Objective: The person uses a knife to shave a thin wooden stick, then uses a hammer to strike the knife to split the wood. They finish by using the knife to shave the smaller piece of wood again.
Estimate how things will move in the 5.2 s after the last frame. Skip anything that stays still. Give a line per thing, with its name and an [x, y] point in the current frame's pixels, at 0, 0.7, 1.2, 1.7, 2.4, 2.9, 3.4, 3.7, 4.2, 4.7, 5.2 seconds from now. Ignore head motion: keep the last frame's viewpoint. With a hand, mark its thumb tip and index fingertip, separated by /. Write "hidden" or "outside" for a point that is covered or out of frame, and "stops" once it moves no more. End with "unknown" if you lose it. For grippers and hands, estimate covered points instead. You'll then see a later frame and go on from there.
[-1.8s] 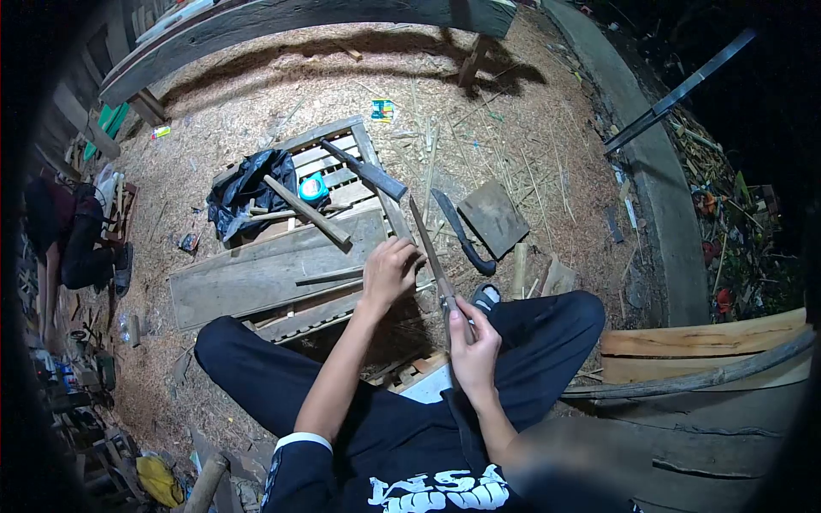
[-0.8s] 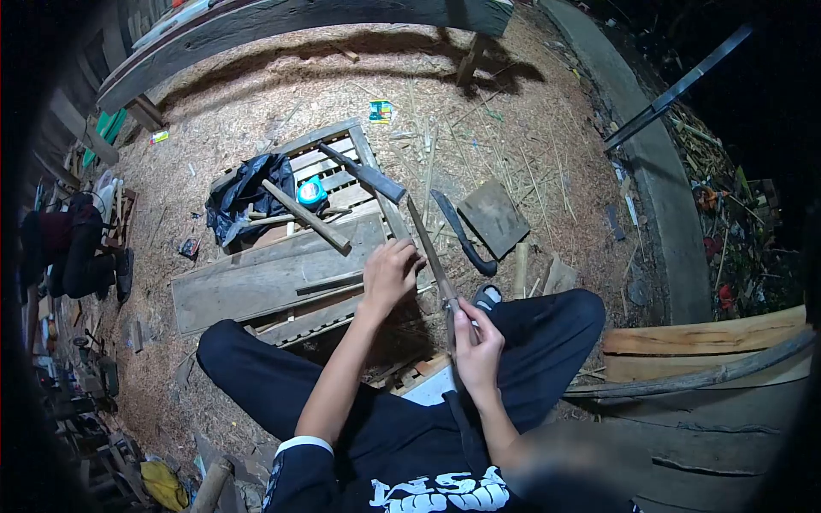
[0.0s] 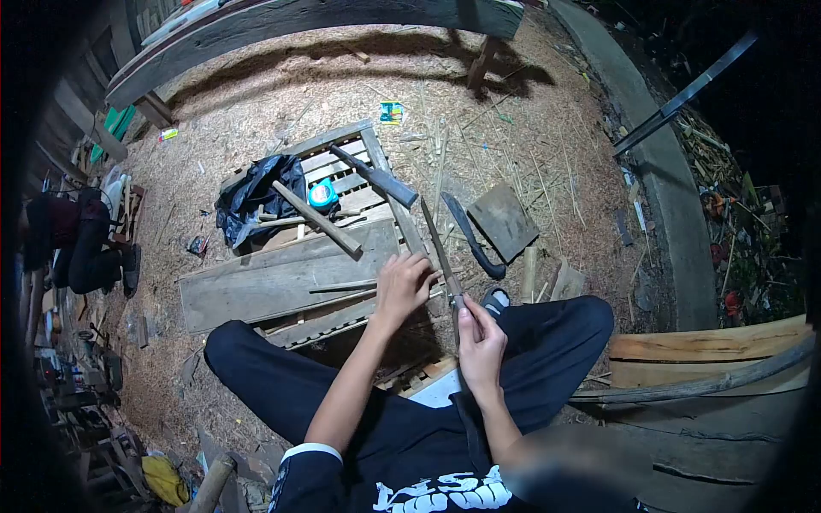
hand saw with brown handle: [448, 273] [447, 266] [448, 265] [442, 260] [439, 251] [439, 254] [454, 278] [449, 283] [449, 277] stops
left hand: [437, 270]/[426, 267] [435, 268]/[429, 262] [424, 261]/[418, 257] [421, 259]/[416, 254] [427, 252]/[420, 250] [428, 257]/[420, 253] [427, 255]/[418, 253] [429, 255]/[419, 252] stops
right hand: [463, 308]/[465, 294] [463, 306]/[465, 293] [464, 306]/[464, 294] [457, 300]/[460, 287] [455, 288]/[456, 275] [454, 291]/[457, 279] [471, 320]/[473, 308] [469, 328]/[470, 314] [471, 321]/[473, 310] [462, 316]/[465, 304] [459, 312]/[462, 301]

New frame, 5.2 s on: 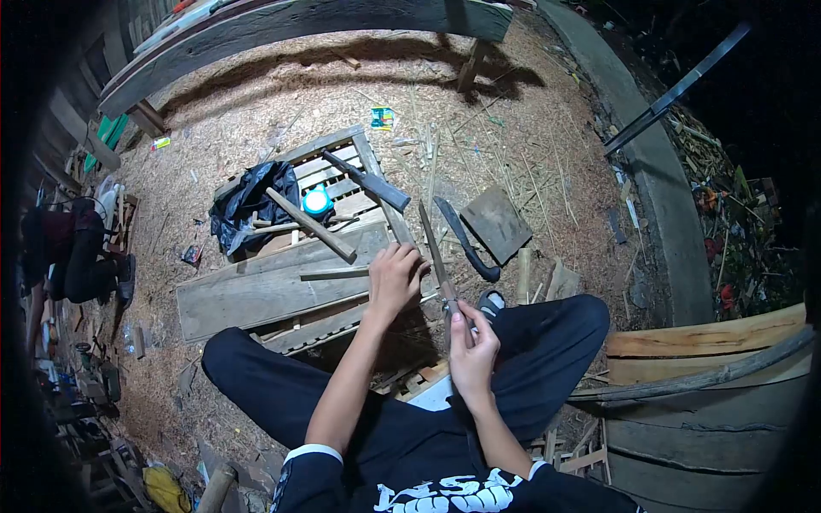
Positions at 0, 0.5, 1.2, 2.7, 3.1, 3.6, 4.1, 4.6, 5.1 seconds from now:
hand saw with brown handle: [443, 278] [439, 259] [453, 290] [444, 273] [448, 276] [447, 276] [453, 287] [459, 292] [454, 295]
right hand: [455, 313]/[457, 302] [453, 280]/[456, 271] [475, 328]/[474, 315] [463, 311]/[466, 298] [464, 310]/[466, 298] [463, 308]/[464, 297] [473, 314]/[471, 305] [484, 321]/[481, 312] [476, 331]/[475, 321]

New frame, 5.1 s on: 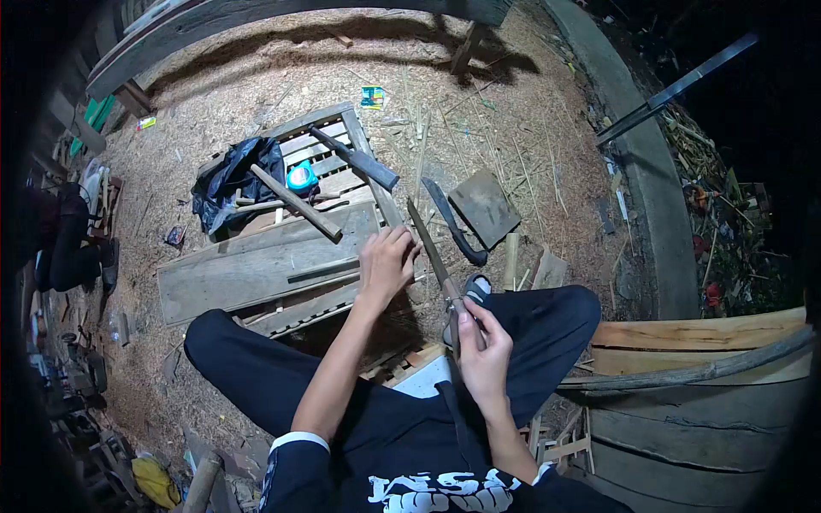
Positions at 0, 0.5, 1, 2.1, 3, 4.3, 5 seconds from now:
hand saw with brown handle: [444, 278] [447, 274] [444, 277] [304, 212] [296, 204] stops
thin bamboo stick: [354, 263] [356, 269] [355, 265] [218, 300] [253, 231] [257, 248] [258, 245]
left hand: [418, 245]/[408, 242] [421, 244]/[409, 242] [418, 240]/[411, 235] [262, 277]/[256, 265] [285, 225]/[288, 212] [302, 231]/[294, 214] [298, 220]/[291, 216]
right hand: [466, 317]/[464, 306] [469, 292]/[468, 282] [462, 320]/[467, 304] [327, 258]/[323, 233] [336, 214]/[319, 198] [325, 219]/[317, 202] [318, 209]/[317, 203]

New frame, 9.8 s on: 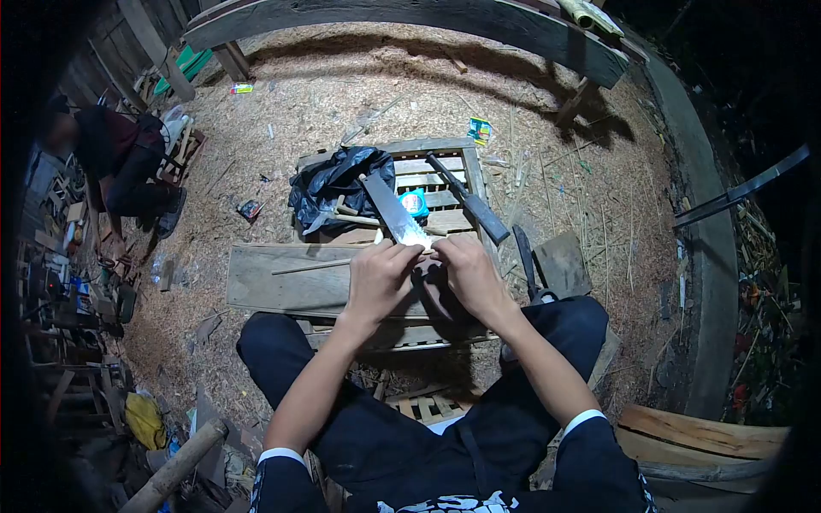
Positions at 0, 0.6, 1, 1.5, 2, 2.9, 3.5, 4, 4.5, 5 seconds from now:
hand saw with brown handle: [407, 232] [407, 232] [407, 232] [407, 232] [407, 232] [407, 232] [407, 232] [407, 232] [422, 227] [466, 204]
thin bamboo stick: [369, 258] [363, 253] [361, 259] [366, 275] [356, 259] [214, 191] [305, 210] [484, 183] [457, 195] [457, 195]
left hand: [414, 260]/[420, 246] [416, 255]/[418, 240] [416, 263]/[410, 252] [424, 305]/[412, 292] [416, 286]/[405, 273] [320, 232]/[319, 221] [393, 276]/[408, 251] [438, 306]/[448, 248] [420, 296]/[430, 250] [411, 289]/[404, 240]
right hand: [443, 258]/[436, 247] [440, 252]/[436, 239] [437, 267]/[432, 252] [447, 302]/[433, 294] [435, 297]/[431, 277] [356, 205]/[354, 195] [423, 275]/[421, 256] [484, 242]/[489, 241] [432, 322]/[443, 257] [462, 280]/[489, 215]

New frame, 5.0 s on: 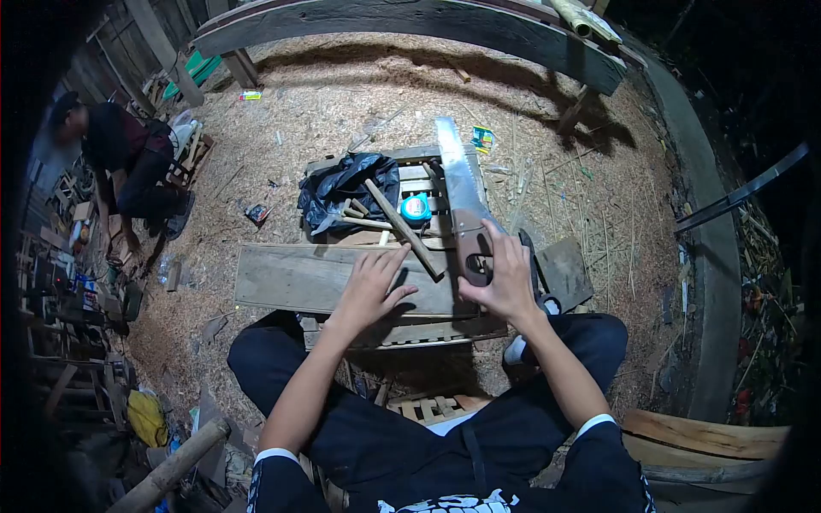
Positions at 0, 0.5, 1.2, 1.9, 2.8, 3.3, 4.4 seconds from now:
hand saw with brown handle: [464, 203] [471, 201] [499, 284] [433, 201] [415, 200] stops
dark heavy metal knife: [466, 198] [466, 198] [466, 198] [466, 198] [476, 208] [459, 226] [458, 235]
thick bamboo piece: [403, 228] [402, 219] [408, 227] [375, 221] [373, 228] stops
left hand: [414, 287]/[408, 240] [438, 310]/[443, 265] [455, 299]/[456, 275] [410, 273]/[411, 250] [438, 271]/[438, 236] [433, 288]/[419, 233] [411, 331]/[433, 253]
right hand: [463, 278]/[488, 216] [468, 260]/[493, 204] [498, 337]/[516, 307] [416, 257]/[443, 224] [489, 231]/[503, 221] [480, 255]/[477, 246] [461, 263]/[485, 249]

